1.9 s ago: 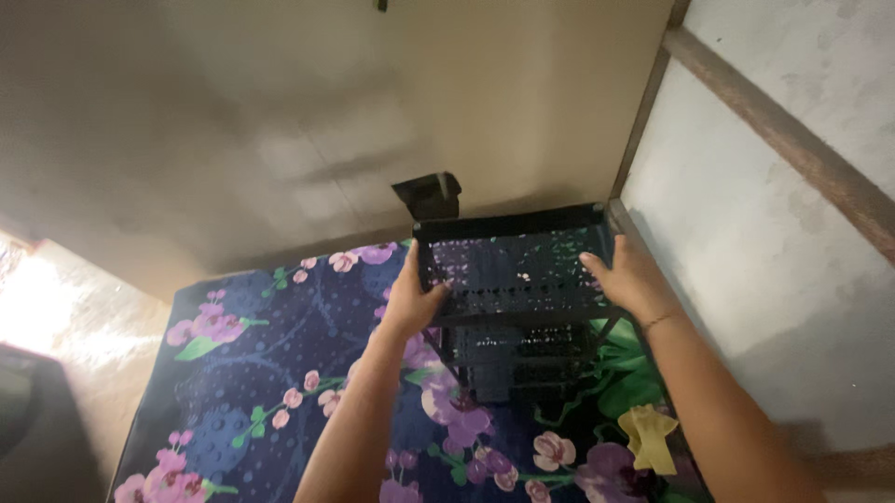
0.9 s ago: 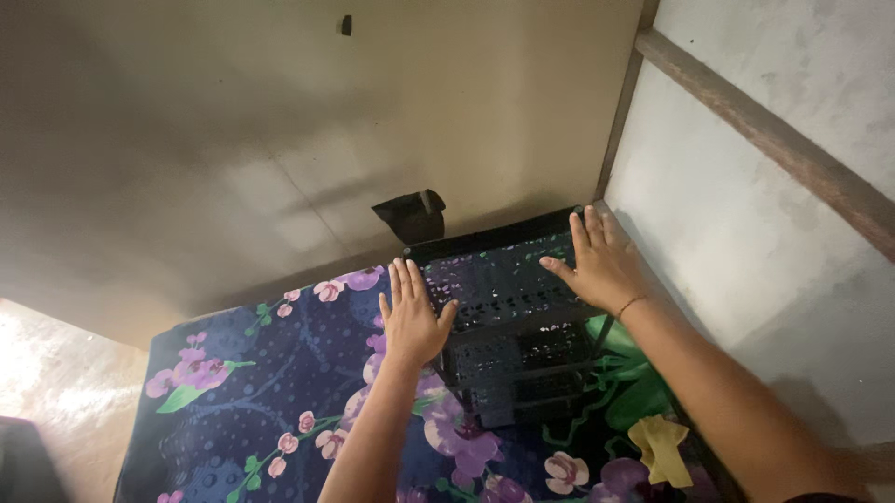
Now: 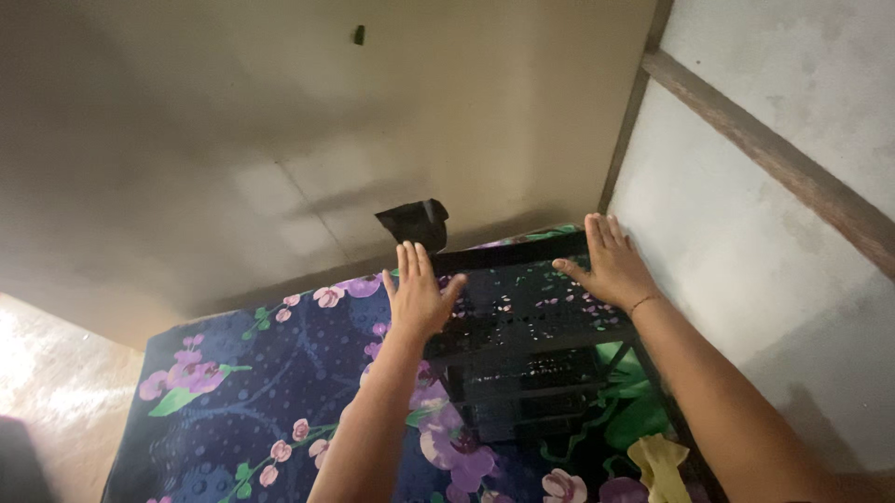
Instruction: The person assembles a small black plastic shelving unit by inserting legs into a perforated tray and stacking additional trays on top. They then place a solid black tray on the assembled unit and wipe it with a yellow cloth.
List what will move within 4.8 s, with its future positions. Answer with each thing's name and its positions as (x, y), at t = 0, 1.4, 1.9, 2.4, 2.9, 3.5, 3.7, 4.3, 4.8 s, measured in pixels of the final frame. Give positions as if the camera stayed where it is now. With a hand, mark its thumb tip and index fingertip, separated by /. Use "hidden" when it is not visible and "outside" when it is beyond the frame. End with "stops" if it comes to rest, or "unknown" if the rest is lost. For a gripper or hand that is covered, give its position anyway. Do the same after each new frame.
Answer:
black perforated tiered rack: (526, 335) (515, 315) (526, 319) (543, 325) (578, 304) stops
small black plastic clip: hidden hidden hidden hidden hidden hidden (436, 499) (421, 481) (373, 409)
left hand: (463, 281)/(414, 248) (414, 321)/(422, 318) (425, 336)/(432, 320) (411, 333)/(397, 309) (350, 424)/(364, 414) outside outside (410, 497)/(406, 488) (373, 416)/(375, 407)
right hand: (557, 267)/(590, 218) (619, 288)/(612, 281) (624, 304)/(610, 314) (605, 297)/(628, 277) (399, 447)/(402, 432) (434, 498)/(434, 495) (437, 501)/(437, 496) (421, 486)/(421, 478) (374, 417)/(372, 407)

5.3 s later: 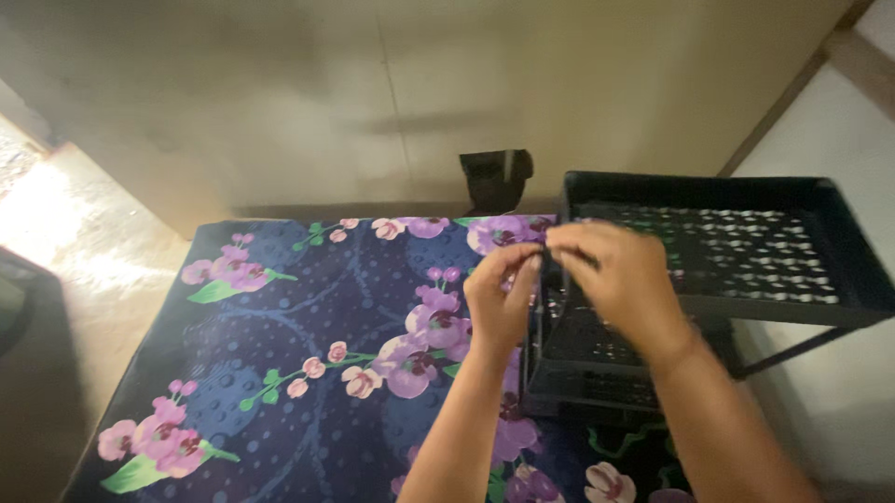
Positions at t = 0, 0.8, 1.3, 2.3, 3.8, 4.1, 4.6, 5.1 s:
black perforated tiered rack: (685, 286) (685, 286) (685, 286) (685, 286) (565, 286) (561, 284) (559, 283) (569, 301)
small black plastic clip: hidden hidden hidden (446, 448) (840, 239) (770, 231) (760, 235) hidden
left hand: (531, 262)/(532, 251) (542, 248)/(541, 238) (453, 300)/(451, 291) (421, 441)/(422, 434) (767, 298)/(745, 253) (749, 298)/(719, 277) (749, 303)/(720, 282) (582, 260)/(548, 218)
right hand: (559, 255)/(555, 238) (574, 241)/(555, 230) (541, 315)/(522, 315) (443, 448)/(447, 446) (834, 245)/(847, 225) (766, 240)/(770, 223) (758, 249)/(756, 235) (763, 292)/(773, 270)

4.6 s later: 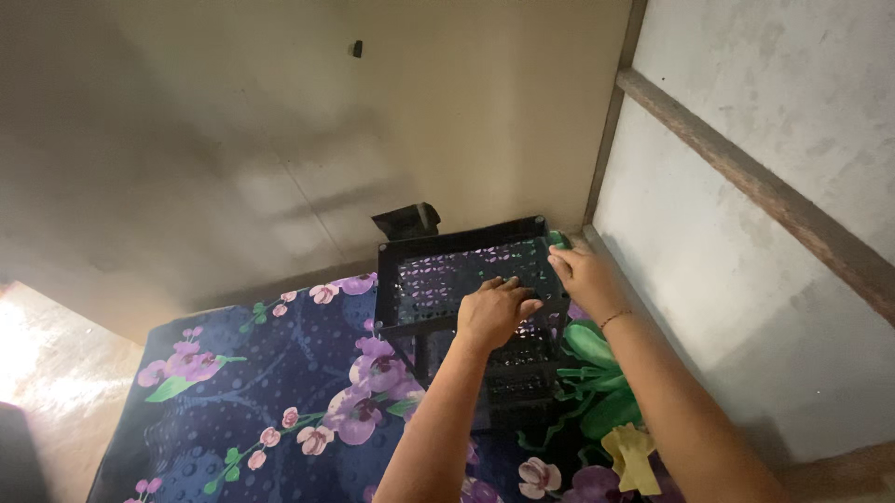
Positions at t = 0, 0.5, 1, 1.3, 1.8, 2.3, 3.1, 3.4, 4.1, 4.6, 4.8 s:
black perforated tiered rack: (475, 314) (488, 335) (483, 335) (437, 340) (237, 443) outside outside outside outside outside outside
left hand: (542, 307)/(531, 294) (416, 298)/(381, 271) (374, 327)/(387, 332) (318, 362)/(331, 370) outside outside outside outside outside outside outside
right hand: (549, 263)/(551, 252) (561, 295)/(578, 275) (566, 305)/(569, 285) (518, 295)/(512, 270) (317, 356)/(305, 325) outside outside outside outside outside outside

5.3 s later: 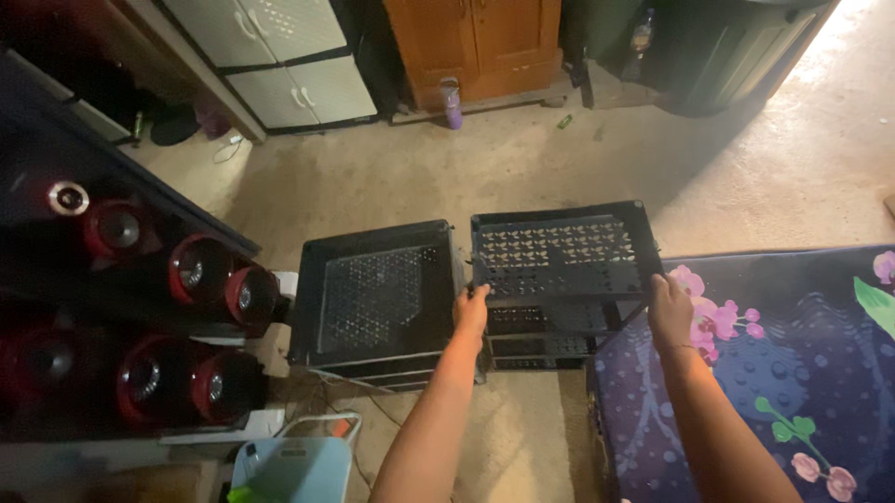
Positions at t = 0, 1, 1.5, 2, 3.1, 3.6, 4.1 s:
black and teal drawer unit: (380, 305) (419, 305) (429, 299) (423, 307) (476, 426) (629, 476) outside
small round black plastic cap: hidden (475, 223) (478, 216) (479, 213) (613, 380) outside outside
left hand: (486, 287)/(486, 285) (338, 339)/(320, 329) (336, 350)/(330, 338) (323, 356)/(320, 344) (336, 500)/(327, 482) outside/(479, 486) outside
right hand: (659, 277)/(659, 274) (462, 325)/(488, 304) (488, 332)/(505, 302) (488, 337)/(507, 305) outside/(619, 489) outside outside

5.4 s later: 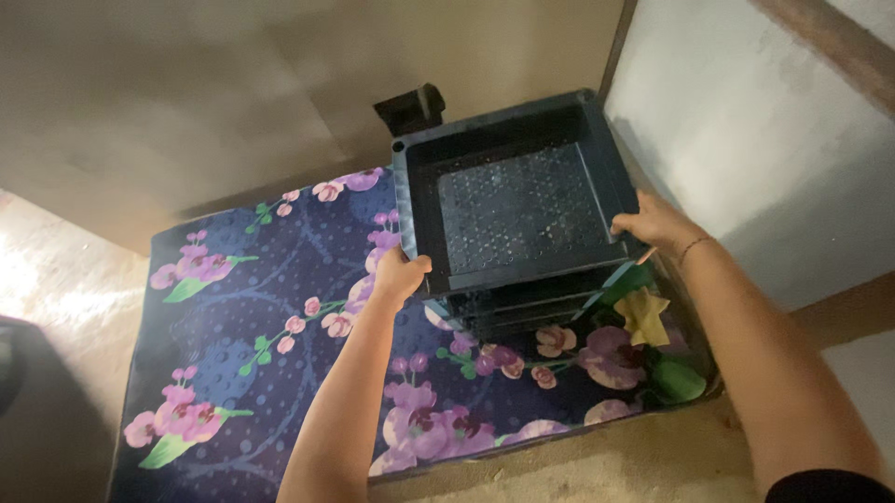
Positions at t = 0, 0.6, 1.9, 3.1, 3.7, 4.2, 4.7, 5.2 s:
black and teal drawer unit: (517, 221) (514, 214) (514, 218) (572, 208) stops
small round black plastic cap: (589, 95) (584, 95) (581, 96) (596, 96) (590, 86) (534, 139) (370, 246) (418, 327)
left hand: (425, 262)/(423, 253) (430, 236)/(418, 232) (442, 223)/(420, 215) (579, 211)/(558, 194) (574, 217)/(558, 197) (556, 209)/(552, 191) (389, 286)/(390, 272) (425, 343)/(420, 333)
right hand: (612, 226)/(613, 208) (599, 195)/(626, 175) (595, 197)/(619, 189) (578, 100)/(595, 96) (583, 86)/(592, 88) (536, 117)/(522, 132) (374, 240)/(366, 237) (414, 322)/(413, 320)

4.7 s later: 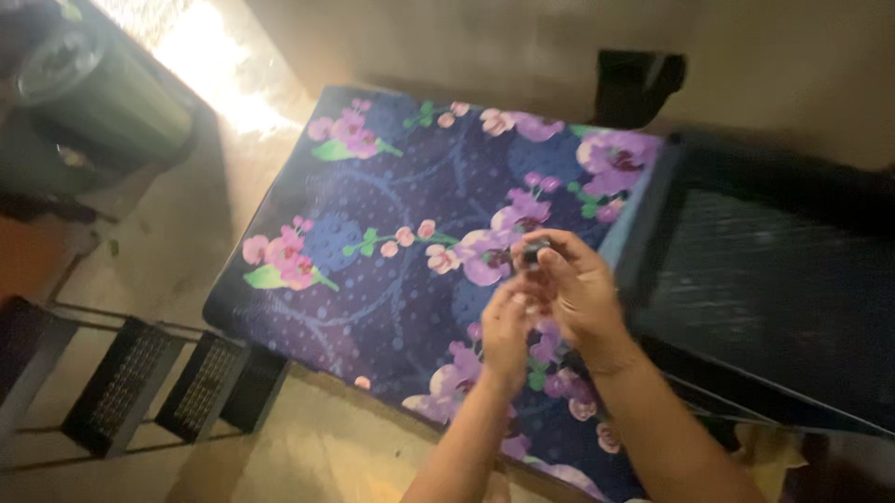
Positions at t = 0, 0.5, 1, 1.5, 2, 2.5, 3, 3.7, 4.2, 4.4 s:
small round black plastic cap: (534, 253) (506, 308) (508, 336) (508, 335) (510, 333) stops
left hand: (526, 301)/(535, 284) (509, 337)/(507, 322) (506, 348)/(506, 336) (504, 330)/(506, 317) (518, 303)/(528, 278) (589, 322)/(593, 299) (573, 310)/(579, 302) (577, 315)/(581, 302) (644, 335)/(627, 300) (634, 326)/(617, 300)
right hand: (548, 256)/(539, 244) (506, 302)/(506, 299) (503, 328)/(506, 325) (504, 309)/(505, 305) (528, 303)/(533, 272) (593, 332)/(614, 306) (576, 322)/(594, 301) (583, 323)/(594, 302) (596, 322)/(605, 313) (586, 316)/(599, 309)

